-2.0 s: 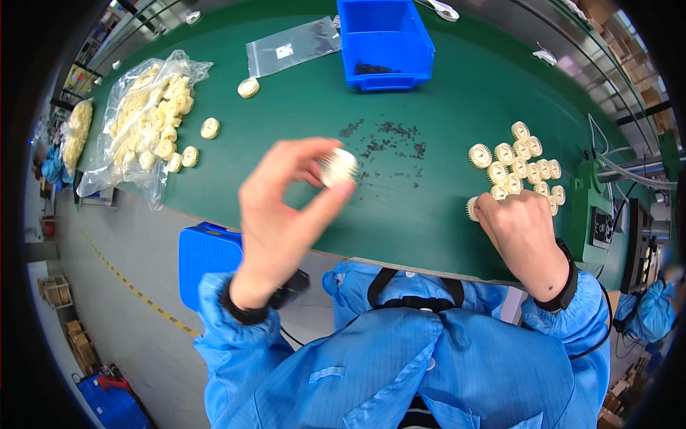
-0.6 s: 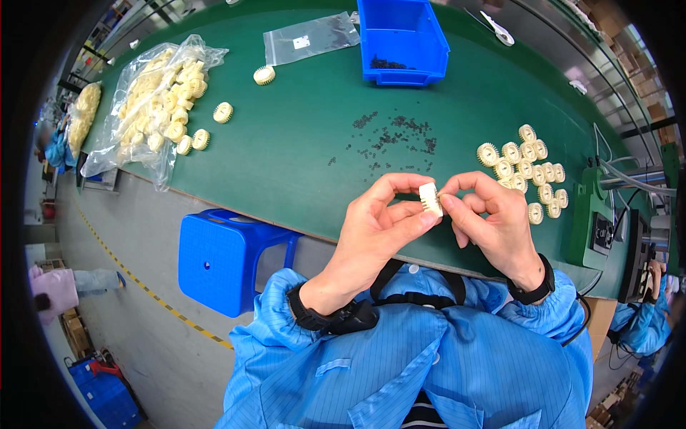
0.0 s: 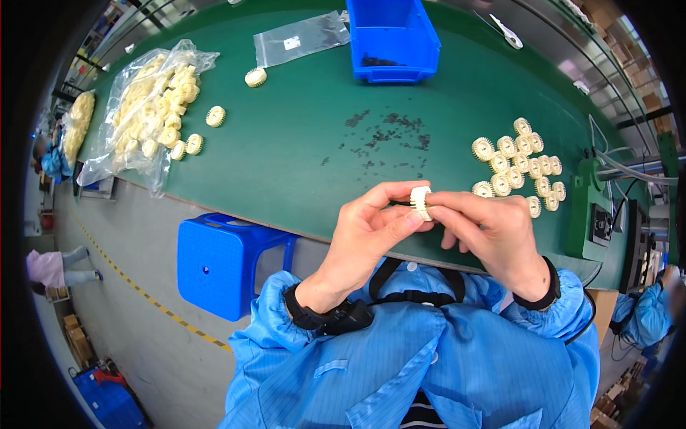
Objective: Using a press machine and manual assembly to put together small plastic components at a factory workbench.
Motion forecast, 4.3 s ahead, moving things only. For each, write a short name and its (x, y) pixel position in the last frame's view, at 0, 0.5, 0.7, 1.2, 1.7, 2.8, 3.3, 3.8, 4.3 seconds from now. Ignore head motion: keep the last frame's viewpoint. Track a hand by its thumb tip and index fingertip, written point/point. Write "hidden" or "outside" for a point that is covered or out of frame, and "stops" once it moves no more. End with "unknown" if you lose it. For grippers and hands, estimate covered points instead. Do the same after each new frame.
cream plastic gear: (421, 203) (500, 227) (513, 214) hidden hidden (495, 189) stops
cream plastic gear: (215, 117) (215, 117) (217, 115) (323, 183) (420, 207) (415, 215) (468, 212) hidden hidden
cream plastic gear: (255, 77) (255, 77) (255, 77) (255, 77) (255, 77) (255, 77) (255, 77) (255, 82) (376, 171)
left hand: (420, 218)/(421, 183) (283, 135)/(268, 107) (220, 121)/(212, 100) (323, 200)/(332, 158) (419, 217)/(414, 187) (411, 228)/(412, 194) (320, 109)/(317, 92) (259, 85)/(253, 68) (361, 174)/(373, 154)
right hand: (437, 214)/(431, 198) (508, 240)/(508, 210) (523, 230)/(522, 199) (445, 167)/(446, 165) (441, 200)/(443, 190) (436, 213)/(426, 212) (472, 226)/(475, 201) (448, 175)/(453, 170) (441, 175)/(442, 173)

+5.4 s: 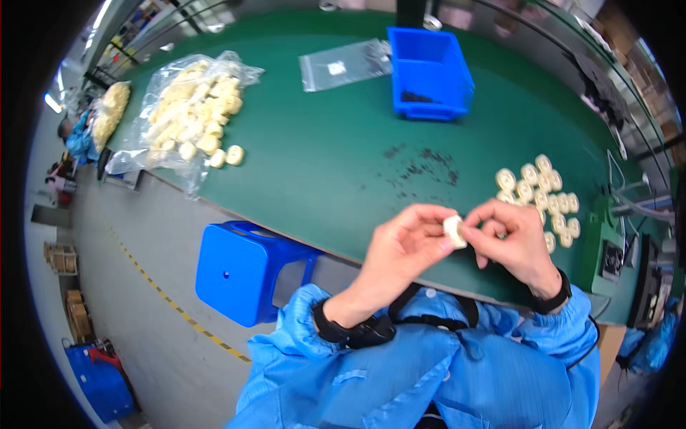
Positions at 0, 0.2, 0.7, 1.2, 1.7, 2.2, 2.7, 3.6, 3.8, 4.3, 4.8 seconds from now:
cream plastic gear: (456, 232) (455, 237) (458, 247) (490, 247) (494, 252) stops
cream plastic gear: (235, 156) (235, 156) (235, 156) (230, 153) (403, 234) (439, 238) (438, 239) (446, 261) (445, 256) stops
left hand: (450, 243)/(451, 213) (450, 251)/(452, 221) (438, 252)/(445, 215) (238, 157)/(233, 140) (405, 245)/(408, 216) (446, 254)/(441, 209) (443, 260)/(434, 214) (446, 277)/(448, 225) (445, 274)/(445, 219) (452, 271)/(450, 216) (454, 271)/(451, 217)
right hand: (466, 233)/(464, 229) (464, 239)/(460, 235) (458, 262)/(461, 231) (497, 258)/(493, 223) (472, 207)/(475, 203) (461, 241)/(465, 235) (449, 251)/(450, 241) (459, 258)/(451, 259) (458, 258)/(449, 256) (461, 257)/(459, 249) (459, 258)/(459, 252)

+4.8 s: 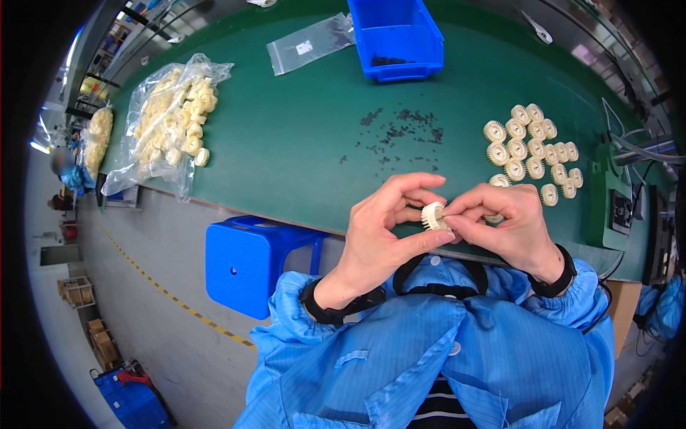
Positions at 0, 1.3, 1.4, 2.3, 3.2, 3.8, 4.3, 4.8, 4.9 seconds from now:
cream plastic gear: (435, 217) (532, 202) (530, 202) hidden hidden hidden hidden hidden hidden
cream plastic gear: (200, 157) (197, 160) (200, 158) (419, 189) (444, 186) (432, 189) (414, 168) (394, 146) (410, 157)
left hand: (448, 235)/(437, 177) (208, 157)/(199, 148) (206, 157)/(200, 147) (418, 201)/(419, 171) (443, 198)/(438, 167) (430, 198)/(426, 167) (395, 155)/(413, 128) (392, 160)/(395, 127) (404, 171)/(406, 134)
right hand: (453, 220)/(452, 213) (536, 207)/(537, 195) (535, 207)/(539, 194) (457, 166)/(457, 165) (455, 180)/(454, 182) (447, 183)/(443, 184) (450, 166)/(454, 162) (455, 163)/(454, 157) (449, 170)/(451, 161)

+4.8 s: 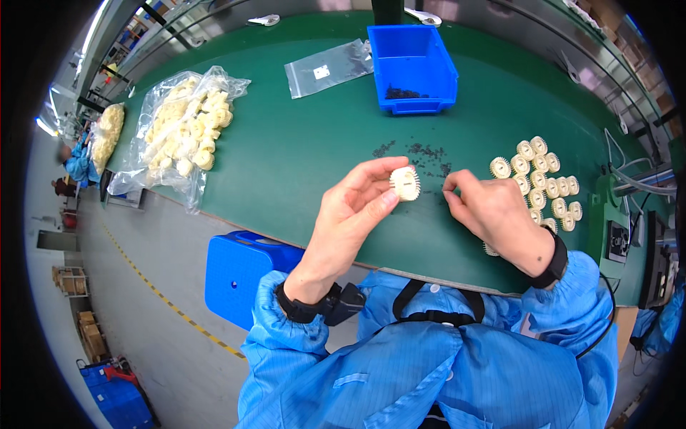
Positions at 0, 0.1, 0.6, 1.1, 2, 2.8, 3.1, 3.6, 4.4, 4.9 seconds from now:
cream plastic gear: (404, 183) (418, 195) (441, 210) (439, 211) (408, 162) (452, 216) (452, 216) (454, 235) (543, 246) hidden
left hand: (400, 194)/(404, 162) (411, 205)/(414, 169) (435, 225)/(436, 186) (433, 225)/(435, 188) (399, 173)/(412, 147) (446, 229)/(443, 192) (447, 228)/(446, 192) (447, 243)/(452, 209) (276, 165)/(253, 141) (216, 172)/(199, 161)
right hand: (459, 197)/(458, 191) (453, 205)/(456, 197) (457, 212)/(455, 204) (453, 215)/(453, 205) (468, 206)/(472, 203) (466, 217)/(465, 211) (468, 219)/(466, 213) (468, 244)/(467, 229) (546, 257)/(549, 225) (255, 117)/(258, 109)

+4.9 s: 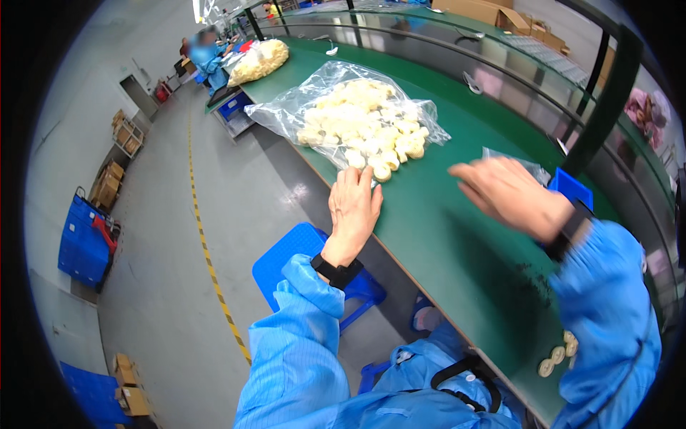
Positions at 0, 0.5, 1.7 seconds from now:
clear plastic bag of gears: (352, 116) (327, 116) (369, 148)
handful of cream plastic gears: hidden (375, 130) (439, 194)
left hand: (378, 188)/(371, 168) (351, 164)/(348, 164) (449, 258)/(415, 200)
right hand: (468, 187)/(470, 182) (363, 133)/(355, 112) (416, 185)/(410, 170)

